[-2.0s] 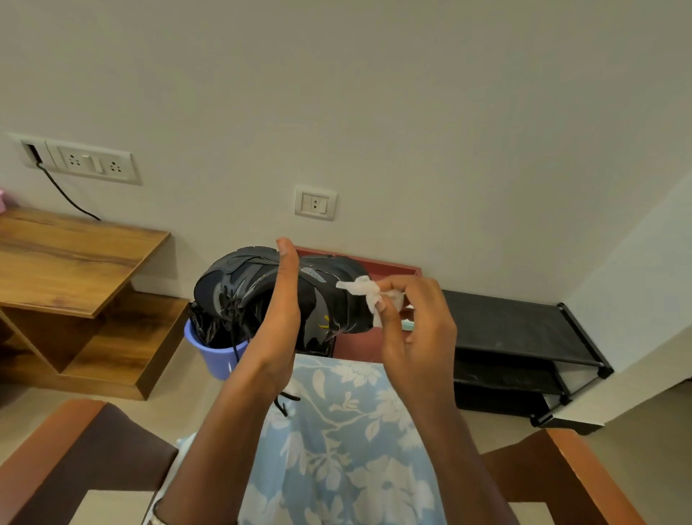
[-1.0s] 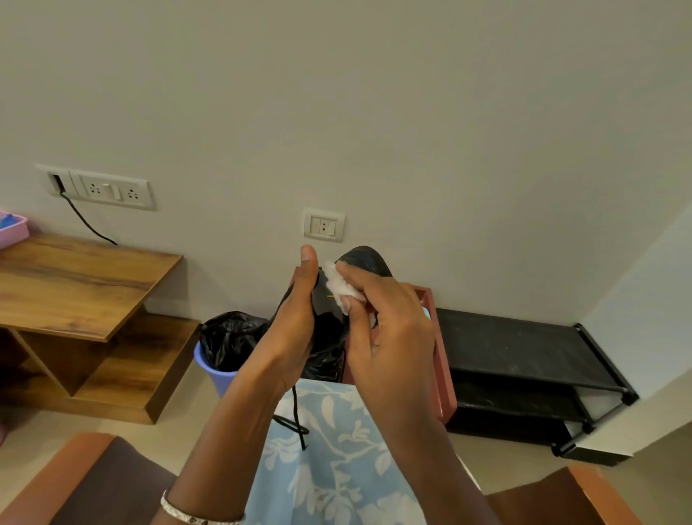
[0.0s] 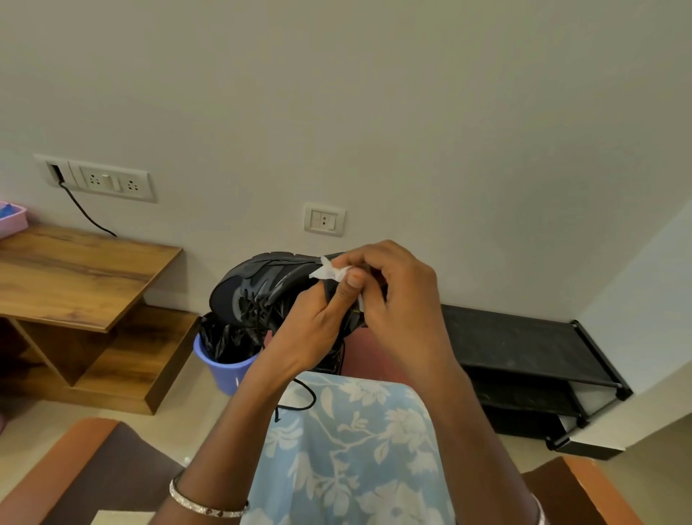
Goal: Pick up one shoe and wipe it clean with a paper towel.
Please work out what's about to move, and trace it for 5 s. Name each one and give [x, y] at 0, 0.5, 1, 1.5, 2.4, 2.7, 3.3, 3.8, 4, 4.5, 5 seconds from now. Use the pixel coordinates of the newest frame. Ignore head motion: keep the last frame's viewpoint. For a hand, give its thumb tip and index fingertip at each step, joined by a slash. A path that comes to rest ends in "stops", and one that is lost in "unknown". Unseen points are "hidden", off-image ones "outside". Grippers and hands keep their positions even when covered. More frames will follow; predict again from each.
black sneaker: [281, 292] [272, 294] [319, 301] [325, 304] [339, 301] [341, 303] [347, 308] [344, 298] [340, 292] [339, 306] [337, 296]
white paper towel: [333, 273] [342, 282] [343, 282] [344, 288] [343, 312] [341, 261] [353, 268] [370, 268] [368, 271] [370, 265] [371, 260]
left hand: [368, 265]/[357, 306] [316, 260]/[352, 304] [300, 234]/[361, 300] [324, 240]/[382, 301] [302, 221]/[372, 253] [317, 220]/[378, 250] [347, 239]/[393, 258] [346, 227]/[390, 245] [336, 221]/[377, 244] [314, 219]/[375, 246] [349, 220]/[382, 238]
right hand: [354, 267]/[336, 263] [355, 274]/[337, 264] [371, 282]/[353, 265] [369, 283]/[354, 266] [367, 305]/[361, 293] [375, 261]/[365, 251] [374, 258]/[367, 248] [404, 268]/[392, 254] [405, 279]/[392, 265] [406, 268]/[395, 250] [399, 251]/[386, 235]

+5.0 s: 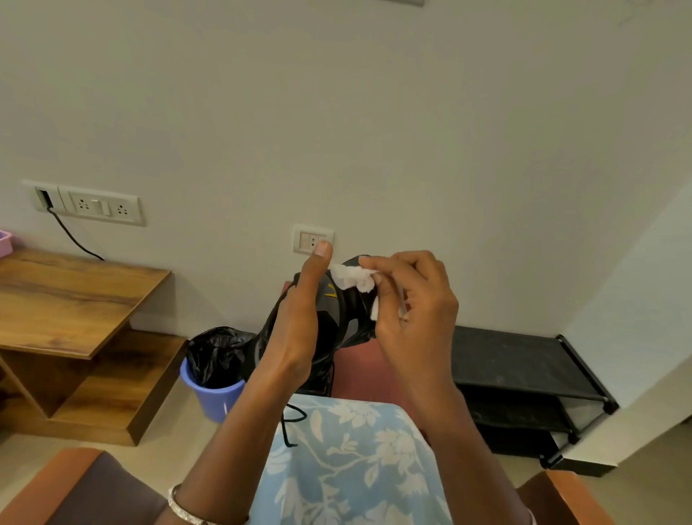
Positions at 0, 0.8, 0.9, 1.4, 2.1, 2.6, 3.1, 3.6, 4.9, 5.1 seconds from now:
black sneaker: [324, 316] [302, 326] [284, 333] [281, 328] [306, 312] [324, 348] [334, 363] [337, 370] [334, 353] [343, 361]
white paper towel: [357, 280] [359, 313] [359, 297] [365, 328] [355, 294] [371, 263] [333, 266] [334, 295] [335, 322] [350, 269]
left hand: [334, 243]/[366, 260] [335, 252]/[353, 289] [354, 261]/[364, 311] [345, 270]/[342, 339] [290, 230]/[345, 287] [355, 224]/[378, 270] [323, 209]/[366, 269] [316, 227]/[362, 275] [316, 236]/[340, 250] [331, 242]/[354, 258]
right hand: [383, 271]/[370, 257] [374, 309]/[374, 294] [367, 286]/[362, 276] [380, 336]/[384, 315] [379, 307]/[369, 293] [388, 273]/[381, 253] [363, 275]/[351, 258] [360, 296]/[349, 277] [362, 329]/[355, 317] [374, 276]/[371, 265]

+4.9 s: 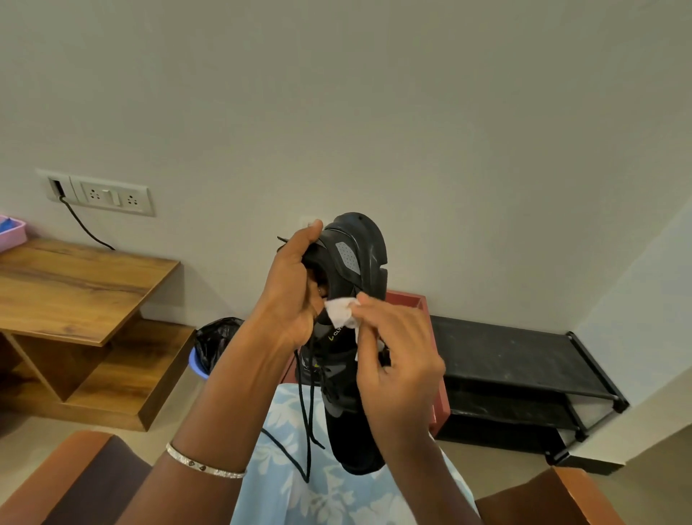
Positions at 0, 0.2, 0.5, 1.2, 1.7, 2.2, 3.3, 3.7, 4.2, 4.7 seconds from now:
black sneaker: [341, 344] [350, 352] [347, 350] [349, 351] [353, 352] [354, 348] [353, 347] [337, 338] [339, 335] [364, 338]
white paper towel: [342, 313] [358, 259] [367, 282] [377, 265] [377, 252] [388, 286] [383, 282] [368, 328] [368, 321] [363, 260]
left hand: [324, 225]/[347, 240] [339, 232]/[362, 248] [331, 232]/[354, 246] [335, 233]/[361, 249] [338, 239]/[367, 252] [336, 238]/[362, 252] [327, 235]/[353, 249] [300, 229]/[318, 242] [300, 230]/[315, 244] [334, 231]/[370, 244]
right hand: [369, 320]/[363, 308] [382, 267]/[379, 255] [382, 314]/[377, 298] [385, 302]/[388, 276] [392, 265]/[391, 241] [386, 316]/[393, 293] [386, 285]/[391, 274] [371, 333]/[375, 321] [375, 332]/[366, 312] [372, 245]/[362, 229]

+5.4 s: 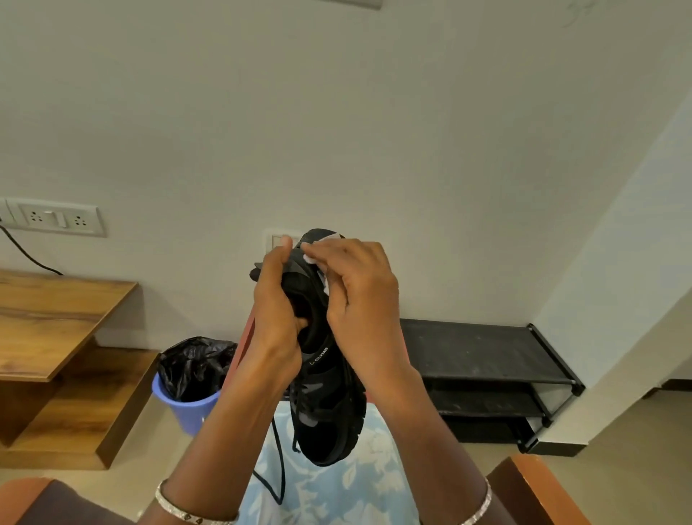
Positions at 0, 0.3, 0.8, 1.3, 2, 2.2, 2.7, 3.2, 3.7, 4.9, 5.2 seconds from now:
black sneaker: [319, 352] [310, 332] [314, 312] [316, 316] [303, 330] [308, 337] [302, 333] [303, 326] [306, 295] [305, 249] [311, 244]
white paper towel: [321, 260] [331, 312] [305, 334] [301, 339] [344, 346] [329, 318] [330, 324] [319, 287] [330, 235] [301, 260] [302, 256]
left hand: [291, 239]/[328, 249] [264, 232]/[303, 245] [253, 237]/[281, 240] [237, 249]/[270, 244] [232, 252]/[256, 251] [253, 257]/[276, 258] [274, 250]/[305, 262] [281, 239]/[331, 262] [298, 207]/[323, 225] [236, 200]/[266, 197] [233, 201]/[264, 194]
right hand: [330, 259]/[315, 242] [336, 326]/[327, 301] [313, 350]/[303, 333] [304, 356]/[301, 332] [356, 342]/[345, 330] [334, 304]/[325, 296] [332, 310]/[334, 300] [321, 271]/[312, 255] [340, 220]/[331, 210] [306, 271]/[301, 258] [311, 263]/[304, 252]

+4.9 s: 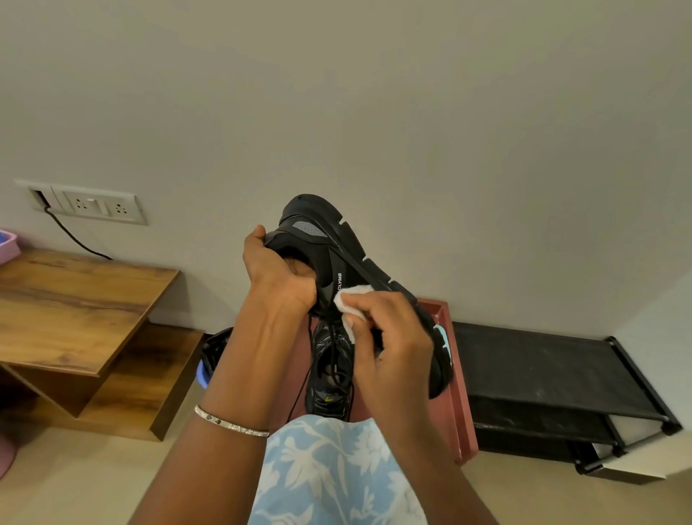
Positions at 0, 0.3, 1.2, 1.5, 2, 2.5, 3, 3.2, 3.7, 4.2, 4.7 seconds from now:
black sneaker: [355, 281] [363, 280] [353, 303] [355, 302] [362, 318] [375, 334] [383, 335] [369, 317] [372, 317] [360, 293] [381, 295]
white paper towel: [350, 306] [352, 306] [391, 313] [429, 353] [393, 294] [408, 283] [422, 290] [406, 359] [409, 327] [414, 351] [358, 353]
left hand: [270, 220]/[306, 214] [266, 224]/[304, 215] [270, 232]/[304, 231] [258, 220]/[299, 212] [301, 221]/[342, 220] [353, 208]/[389, 231] [360, 213]/[392, 233] [328, 201]/[352, 226] [320, 213]/[350, 231] [275, 221]/[315, 216] [264, 241]/[302, 228]
right hand: [356, 320]/[350, 304] [363, 314]/[355, 301] [403, 308]/[395, 288] [434, 351]/[427, 334] [394, 272]/[390, 259] [414, 283]/[408, 264] [423, 294]/[419, 282] [406, 357]/[400, 346] [409, 315]/[409, 302] [414, 347]/[409, 339] [374, 344]/[360, 339]

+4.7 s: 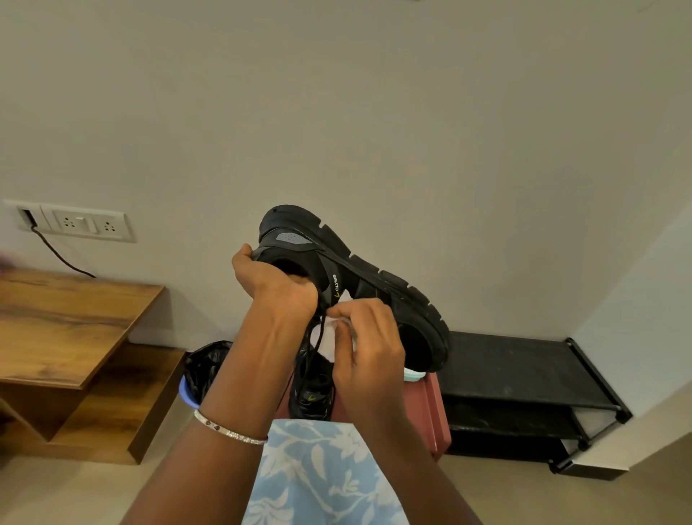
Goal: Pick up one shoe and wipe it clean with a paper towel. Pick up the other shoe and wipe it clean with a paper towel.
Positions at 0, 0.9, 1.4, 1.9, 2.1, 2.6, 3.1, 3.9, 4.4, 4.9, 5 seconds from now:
black sneaker: [353, 284] [337, 288] [355, 287] [383, 328] [367, 333] [364, 361] [361, 354] stops
white paper towel: [333, 328] [356, 323] [399, 330] [489, 335] [463, 339] [404, 356] [381, 361] [383, 355] [375, 362] stops
left hand: [255, 238]/[286, 229] [259, 239]/[289, 233] [317, 220]/[337, 230] [393, 336]/[383, 330] [368, 363]/[362, 349] [355, 401]/[366, 384] [313, 370]/[317, 356] [357, 372]/[358, 369] [317, 350]/[315, 365] [325, 338]/[315, 366] [319, 336]/[315, 366]
right hand: [346, 320]/[335, 316] [374, 331]/[366, 324] [409, 337]/[402, 329] [490, 334]/[491, 327] [463, 341]/[466, 332] [401, 359]/[408, 353] [382, 362]/[386, 357] [386, 354]/[389, 351] [379, 361]/[380, 355] stops

